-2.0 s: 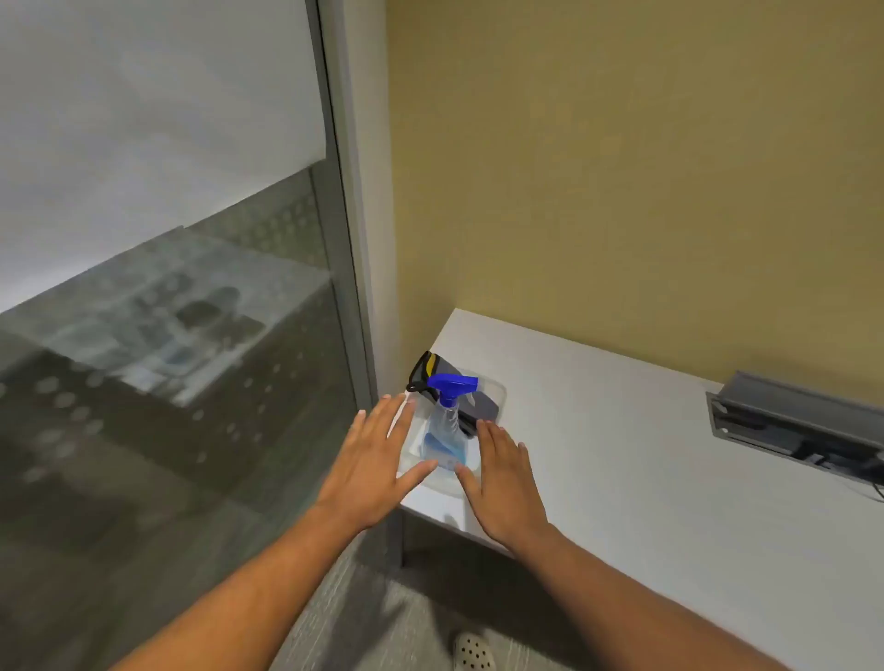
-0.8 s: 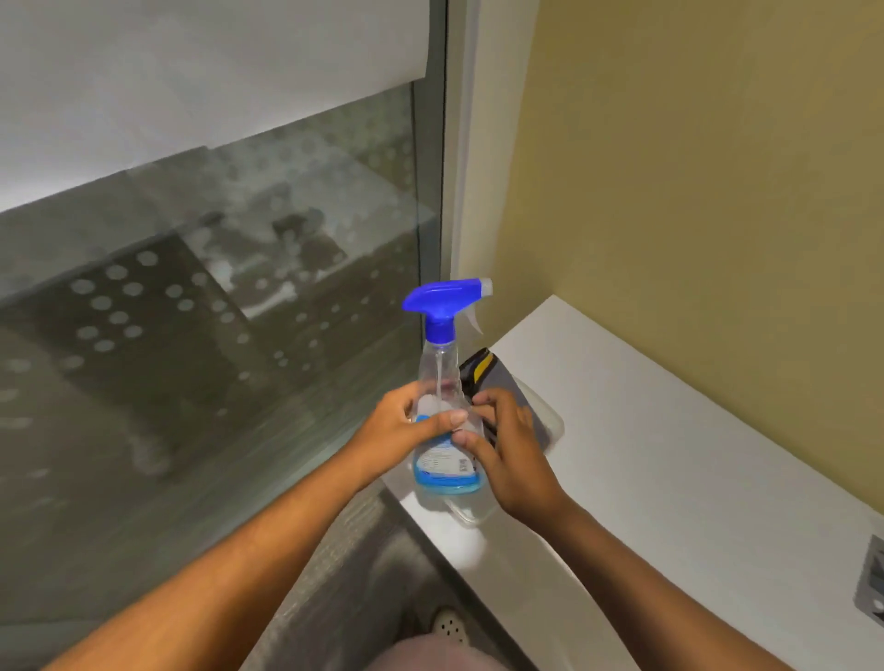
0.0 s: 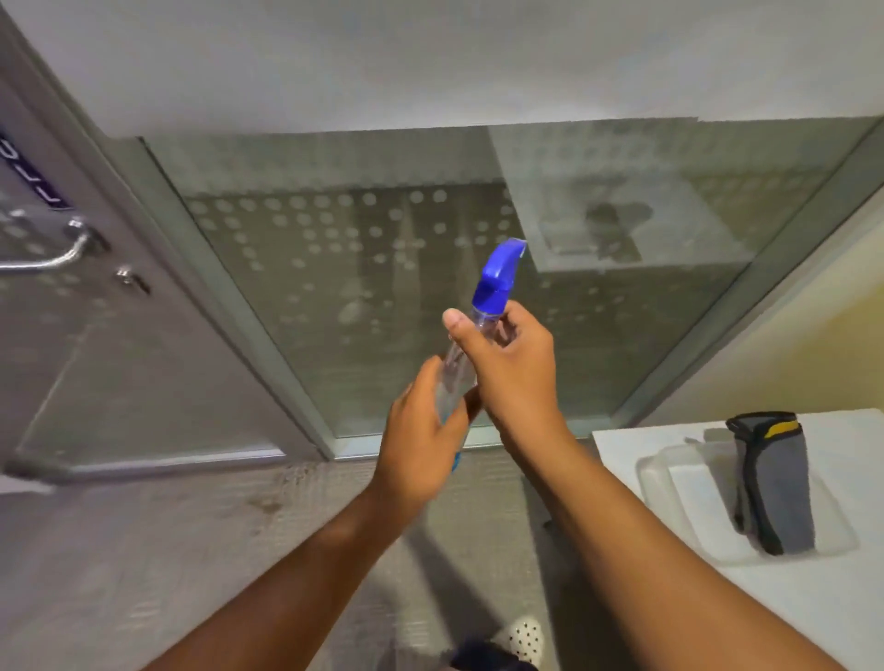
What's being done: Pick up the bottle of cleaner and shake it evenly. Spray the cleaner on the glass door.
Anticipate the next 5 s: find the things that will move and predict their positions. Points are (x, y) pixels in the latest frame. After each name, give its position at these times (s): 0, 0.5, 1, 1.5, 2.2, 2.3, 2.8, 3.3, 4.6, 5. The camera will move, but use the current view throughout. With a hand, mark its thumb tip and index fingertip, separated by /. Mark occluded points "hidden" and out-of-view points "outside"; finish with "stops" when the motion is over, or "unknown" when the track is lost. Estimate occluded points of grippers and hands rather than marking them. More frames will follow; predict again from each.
clear spray bottle with blue trigger head: (467, 353) outside outside outside outside outside outside hidden outside outside
left hand: (465, 391)/(459, 385) (90, 500)/outside outside outside outside outside unknown
right hand: (450, 314)/(469, 330) outside outside outside outside outside outside unknown

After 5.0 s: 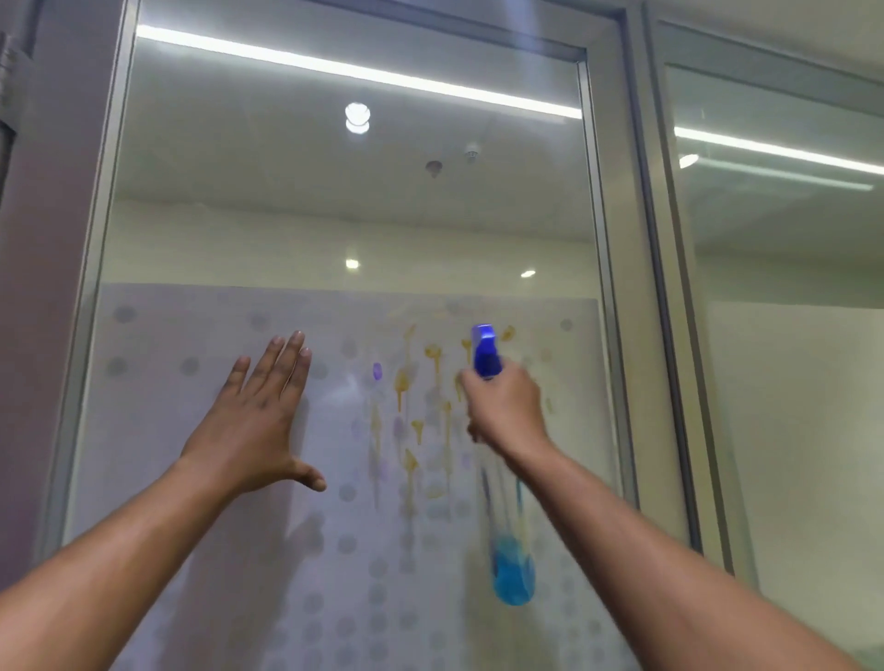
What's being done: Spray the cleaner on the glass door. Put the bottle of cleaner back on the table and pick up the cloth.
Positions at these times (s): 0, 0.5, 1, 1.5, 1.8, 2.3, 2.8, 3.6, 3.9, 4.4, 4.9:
clear spray bottle with blue trigger head: (500, 473) (479, 524) (521, 536) (442, 626) (417, 630) (663, 649) outside outside outside outside outside
left hand: (340, 477)/(296, 339) (339, 481)/(301, 340) (338, 482)/(301, 339) (338, 483)/(302, 340) (334, 483)/(301, 342) (622, 497)/(569, 439) outside outside outside outside outside
right hand: (465, 374)/(470, 394) (426, 431)/(440, 444) (507, 444)/(511, 456) (386, 523)/(402, 537) (375, 524)/(388, 537) (614, 509)/(594, 509) outside outside outside outside outside

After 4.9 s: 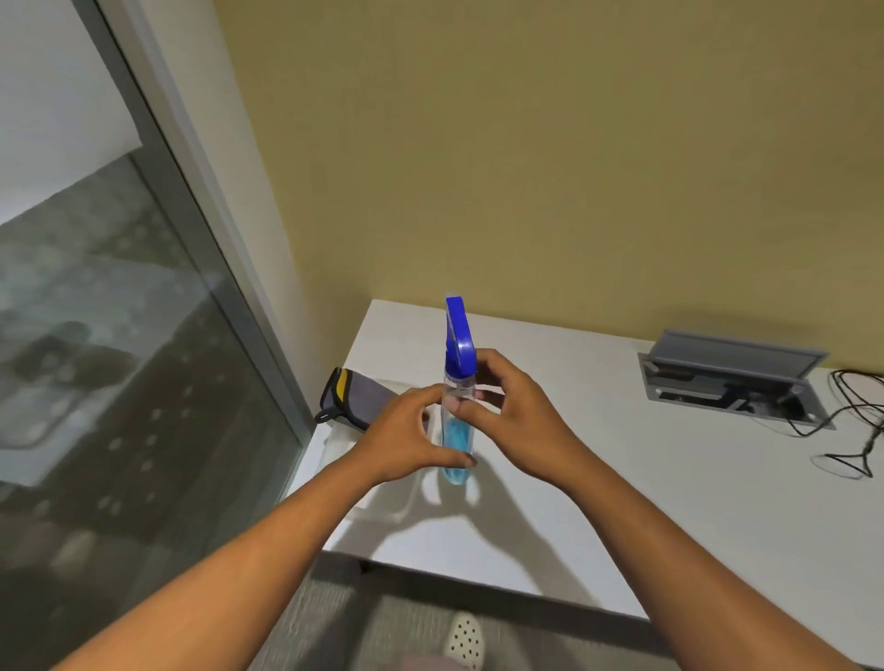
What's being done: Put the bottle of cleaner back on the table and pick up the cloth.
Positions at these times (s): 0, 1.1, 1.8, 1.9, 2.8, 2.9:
clear spray bottle with blue trigger head: (459, 404) (448, 440) stops
grey and yellow cloth with black trim: (366, 400) (366, 400) (372, 404) (373, 401) (307, 443) (283, 478)
left hand: (476, 457)/(472, 396) (436, 490)/(442, 434) (350, 395)/(337, 401) (352, 393)/(338, 403) (287, 390)/(310, 406) (270, 428)/(273, 422)
right hand: (450, 399)/(452, 363) (443, 446)/(454, 416) (508, 358)/(498, 340) (491, 340)/(478, 325) (310, 376)/(282, 372) (276, 404)/(237, 435)

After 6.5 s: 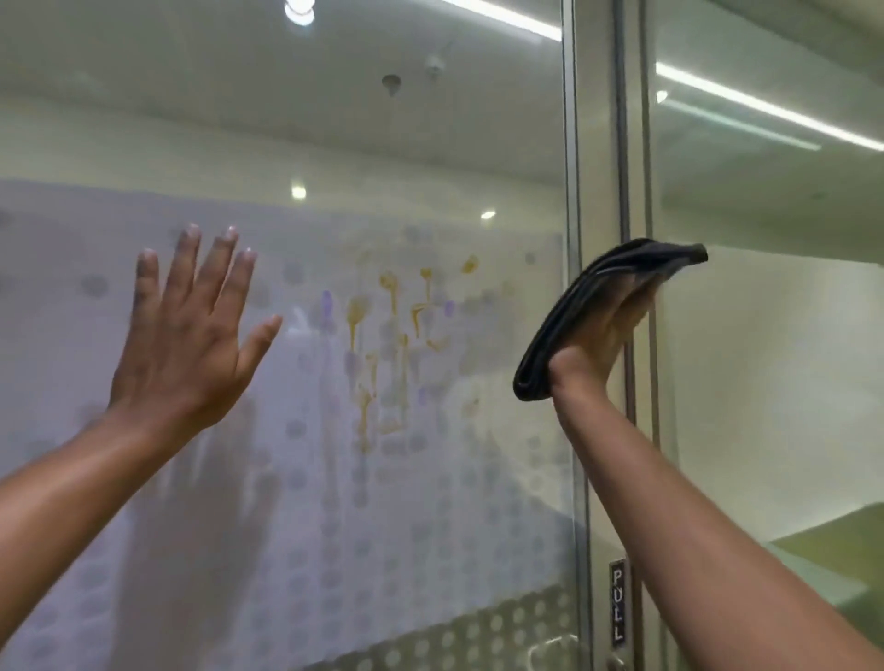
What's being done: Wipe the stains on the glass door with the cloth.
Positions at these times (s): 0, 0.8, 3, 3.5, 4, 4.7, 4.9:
grey and yellow cloth with black trim: (587, 297) (532, 314) (514, 304) (500, 415) (484, 433) (391, 512) (483, 499)
left hand: (270, 316)/(238, 251) (237, 331)/(202, 265) unknown
right hand: (624, 274)/(664, 272) (511, 297)/(526, 264) (502, 275)/(530, 259) (487, 385)/(522, 368) (455, 394)/(524, 393) (369, 508)/(385, 464) (465, 487)/(504, 454)

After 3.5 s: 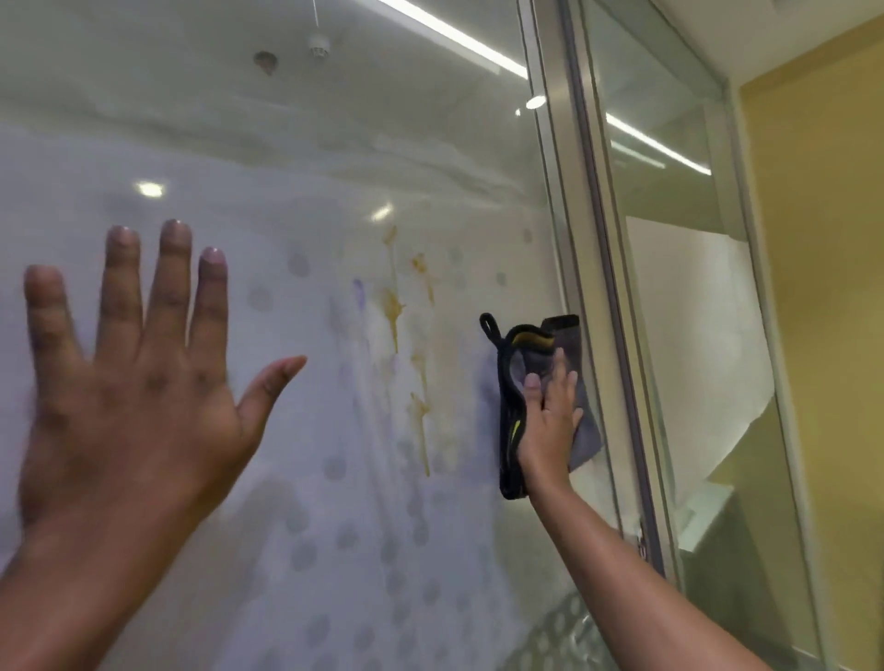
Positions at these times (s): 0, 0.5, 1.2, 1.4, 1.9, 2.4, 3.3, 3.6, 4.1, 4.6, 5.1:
grey and yellow cloth with black trim: (544, 401) (537, 424) (478, 539) (549, 495) (565, 516) (584, 552) (521, 495) (528, 430) (503, 335) (434, 276) (407, 311)
left hand: (291, 353)/(213, 243) (281, 348)/(198, 241) (280, 353)/(197, 243) (287, 352)/(207, 246) (316, 405)/(295, 291) (326, 423)/(315, 312) (320, 413)/(305, 306) (314, 415)/(296, 305) (314, 409)/(286, 303) (313, 395)/(274, 290) (305, 381)/(231, 271)
right hand: (529, 372)/(552, 348) (512, 386)/(557, 374) (441, 544)/(458, 485) (526, 487)/(559, 441) (547, 512)/(576, 465) (567, 535)/(589, 519) (499, 488)/(516, 436) (505, 410)/(540, 372) (475, 326)/(500, 279) (417, 298)/(396, 228) (385, 329)/(353, 277)

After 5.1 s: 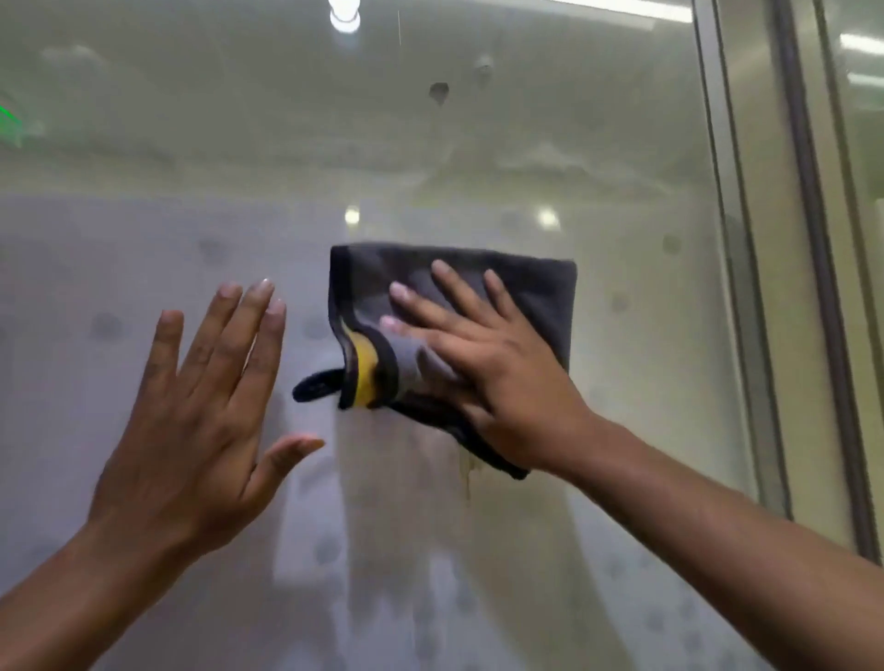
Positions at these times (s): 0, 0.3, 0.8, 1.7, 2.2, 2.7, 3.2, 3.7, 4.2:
grey and yellow cloth with black trim: (456, 346) (460, 365) (441, 583) outside outside (460, 530) (568, 324) (634, 295) (545, 297)
left hand: (321, 418)/(274, 304) (322, 410)/(264, 303) (297, 422)/(247, 307) (277, 406)/(262, 321) (277, 437)/(283, 342) (266, 429)/(266, 334) (265, 419)/(257, 327) (267, 420)/(266, 335) (135, 420)/(109, 324)
right hand: (431, 365)/(393, 307) (441, 369)/(407, 324) (418, 622)/(378, 549) outside/(339, 646) outside/(403, 641) (451, 526)/(433, 451) (553, 327)/(592, 272) (614, 277)/(663, 275) (528, 315)/(536, 225)

